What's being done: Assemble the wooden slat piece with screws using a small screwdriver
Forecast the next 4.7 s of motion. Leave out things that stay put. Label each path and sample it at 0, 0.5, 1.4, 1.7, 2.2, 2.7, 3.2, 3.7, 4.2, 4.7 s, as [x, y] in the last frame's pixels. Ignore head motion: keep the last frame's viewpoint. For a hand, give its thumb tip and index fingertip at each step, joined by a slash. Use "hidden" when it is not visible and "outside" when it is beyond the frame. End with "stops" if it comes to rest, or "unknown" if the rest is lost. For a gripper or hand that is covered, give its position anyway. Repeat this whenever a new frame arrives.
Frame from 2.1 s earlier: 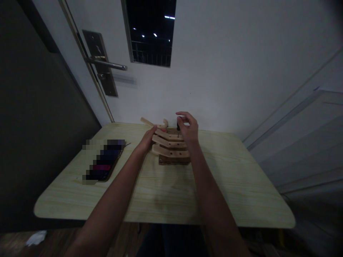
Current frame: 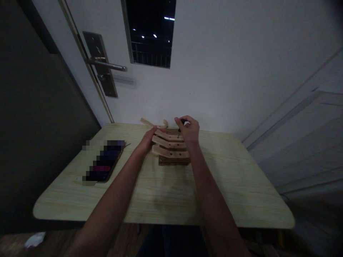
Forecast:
right hand: [174, 116]/[178, 122] [185, 116]/[177, 124] [178, 116]/[176, 119] [182, 118]/[177, 119] [179, 118]/[180, 121] [182, 119]/[175, 120] [175, 118]/[182, 122] [180, 115]/[178, 120] [176, 116]/[176, 120] [177, 118]/[182, 122]

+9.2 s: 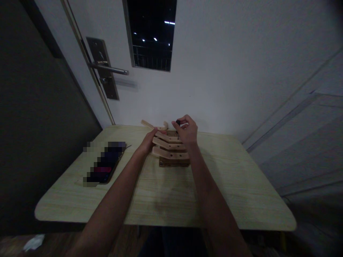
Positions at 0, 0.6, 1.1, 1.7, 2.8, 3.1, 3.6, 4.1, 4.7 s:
small black screwdriver: [178, 128] [180, 129] [182, 130] [175, 139] [174, 143] stops
right hand: [172, 121]/[177, 123] [180, 125]/[178, 119] [184, 124]/[180, 119] [174, 133]/[172, 128] [174, 141]/[169, 138] [169, 143]/[169, 137] [170, 141]/[169, 137] [171, 140]/[170, 138] [168, 143]/[167, 138]

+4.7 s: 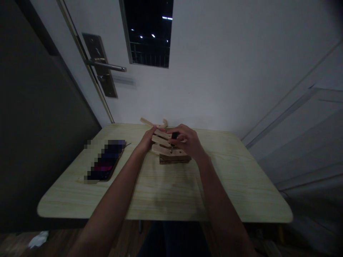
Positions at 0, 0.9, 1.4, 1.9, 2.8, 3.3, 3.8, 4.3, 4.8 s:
small black screwdriver: [174, 140] [182, 132] [182, 131] [180, 133] [181, 132] [179, 131] [179, 132] [172, 131] [174, 133]
right hand: [167, 140]/[167, 135] [180, 129]/[179, 124] [183, 128]/[178, 120] [178, 131]/[175, 125] [177, 129]/[179, 124] [182, 128]/[176, 121] [177, 130]/[176, 124] [172, 130]/[170, 123] [175, 130]/[170, 126]

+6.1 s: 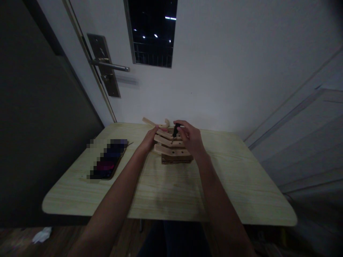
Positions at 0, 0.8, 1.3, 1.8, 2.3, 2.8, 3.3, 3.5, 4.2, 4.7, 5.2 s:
small black screwdriver: [175, 132] [177, 132] [175, 132] [179, 132] [184, 124] stops
right hand: [178, 128]/[173, 123] [175, 128]/[176, 125] [177, 129]/[173, 123] [175, 128]/[180, 126] [181, 120]/[183, 118] [181, 119]/[180, 117] [182, 121]/[177, 116] [182, 122]/[177, 116] [180, 121]/[178, 116] [181, 118]/[178, 116] [182, 116]/[178, 116]

